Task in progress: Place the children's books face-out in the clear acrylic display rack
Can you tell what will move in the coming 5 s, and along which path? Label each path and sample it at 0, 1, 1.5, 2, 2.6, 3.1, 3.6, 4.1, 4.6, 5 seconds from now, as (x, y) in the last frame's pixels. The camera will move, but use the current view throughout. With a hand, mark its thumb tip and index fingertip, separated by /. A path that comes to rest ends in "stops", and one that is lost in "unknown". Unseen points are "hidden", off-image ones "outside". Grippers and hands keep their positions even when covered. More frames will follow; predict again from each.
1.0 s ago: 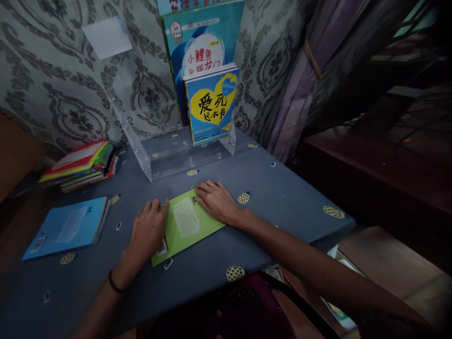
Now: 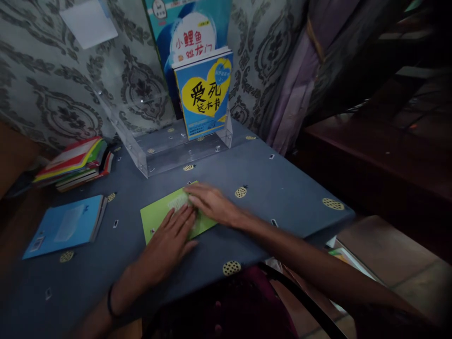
green-backed book with girl and butterfly cover: (178, 218) (178, 218) (176, 205) (178, 220) (171, 225) stops
left hand: (194, 237)/(197, 214) (170, 244)/(177, 223) (150, 233)/(167, 221) (165, 234)/(164, 232) (157, 226)/(157, 211) (158, 227)/(155, 210) (184, 216)/(183, 194) (203, 277)/(217, 249) (165, 222)/(158, 204) (156, 206)/(150, 194)
right hand: (188, 197)/(178, 191) (182, 203)/(177, 188) (191, 172)/(182, 176) (194, 169)/(185, 175) (144, 238)/(140, 213) (157, 210)/(158, 193) (176, 178)/(170, 176) (173, 200)/(166, 189) (180, 215)/(177, 198) (181, 215)/(178, 199)

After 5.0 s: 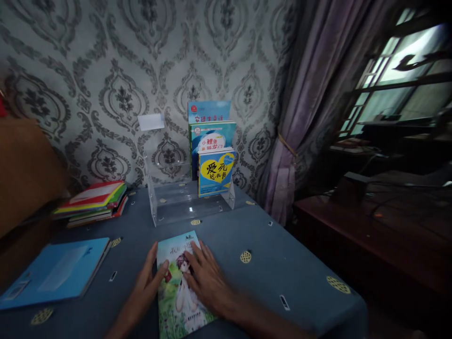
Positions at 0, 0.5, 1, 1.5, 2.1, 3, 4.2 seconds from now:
green-backed book with girl and butterfly cover: (183, 284) (183, 272) (197, 239) (199, 220) (214, 173) (229, 184) (223, 190)
left hand: (163, 258)/(156, 244) (169, 260)/(168, 251) (174, 227)/(175, 213) (179, 225)/(179, 218) (190, 184)/(190, 186) (204, 190)/(206, 190) (201, 194)/(203, 194)
right hand: (185, 275)/(183, 254) (186, 274)/(184, 252) (207, 228)/(203, 230) (214, 222)/(210, 221) (227, 176)/(222, 172) (236, 186)/(232, 184) (236, 187)/(230, 183)

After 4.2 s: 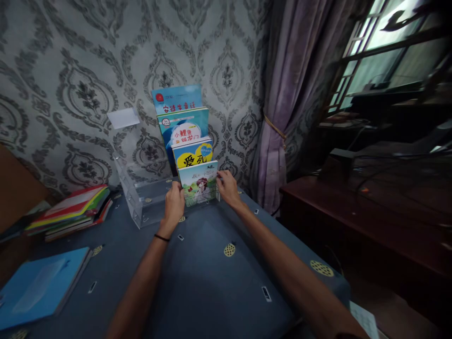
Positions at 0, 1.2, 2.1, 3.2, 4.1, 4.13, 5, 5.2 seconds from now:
blue-backed book with girl in straw hat cover: (40, 285) (40, 285) (40, 285) (40, 285) (13, 320) (11, 321) (108, 319) (115, 312)
left hand: (181, 190)/(183, 190) (182, 191)/(183, 191) (182, 191)/(182, 192) (149, 211)/(150, 210) (75, 294)/(64, 283) (73, 298)/(65, 286) (109, 299)/(110, 278) (85, 324)/(85, 308)
right hand: (217, 179)/(211, 175) (216, 188)/(212, 176) (216, 187)/(211, 176) (209, 190)/(204, 179) (208, 201)/(202, 190) (208, 202)/(202, 191) (180, 237)/(172, 232) (170, 252)/(161, 248)

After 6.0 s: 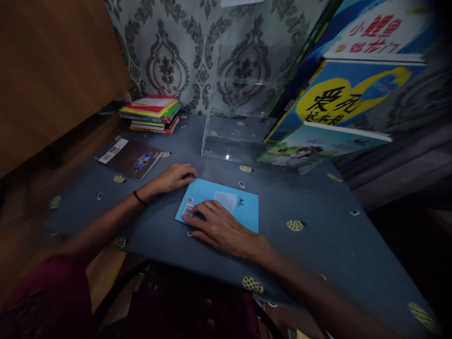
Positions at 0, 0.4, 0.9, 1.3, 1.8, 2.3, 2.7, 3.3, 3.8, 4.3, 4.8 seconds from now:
left hand: (194, 179)/(196, 179) (194, 179)/(196, 180) (191, 175)/(195, 179) (191, 174)/(195, 176) (193, 182)/(202, 177) (193, 182)/(203, 175) (194, 180)/(198, 176) (195, 180)/(199, 179) (245, 203)/(256, 198) (249, 232)/(265, 234) (240, 247)/(256, 233)
right hand: (191, 234)/(182, 218) (183, 226)/(176, 212) (188, 202)/(183, 190) (193, 192)/(190, 180) (197, 194)/(193, 179) (198, 193)/(195, 177) (210, 195)/(211, 181) (257, 206)/(251, 194) (268, 205)/(252, 192) stops

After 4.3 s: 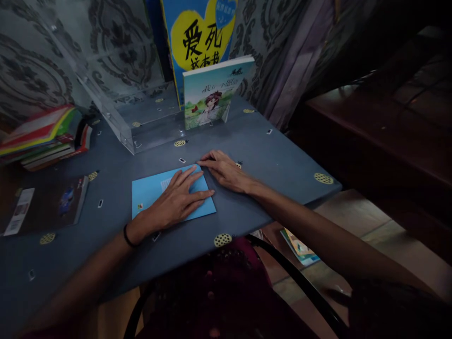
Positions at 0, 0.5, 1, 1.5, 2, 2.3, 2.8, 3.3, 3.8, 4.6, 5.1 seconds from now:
blue-backed book with girl in straw hat cover: (172, 197) (172, 197) (172, 197) (151, 164) (158, 192) (159, 192) (163, 195) stops
left hand: (201, 201)/(214, 194) (201, 218)/(208, 197) (184, 219)/(203, 200) (113, 170)/(121, 155) (132, 181)/(122, 167) (136, 182)/(126, 169) (140, 188)/(140, 179) (138, 189)/(140, 179) (137, 191)/(142, 182) (137, 189)/(140, 178) (147, 185)/(149, 173)
right hand: (209, 168)/(194, 166) (208, 169)/(192, 165) (206, 171)/(193, 165) (183, 151)/(185, 152) (157, 163)/(174, 164) (159, 163)/(175, 165) (171, 163)/(179, 167) (124, 194)/(115, 178) (126, 196)/(121, 177) (151, 183)/(146, 169) (160, 148)/(155, 148)

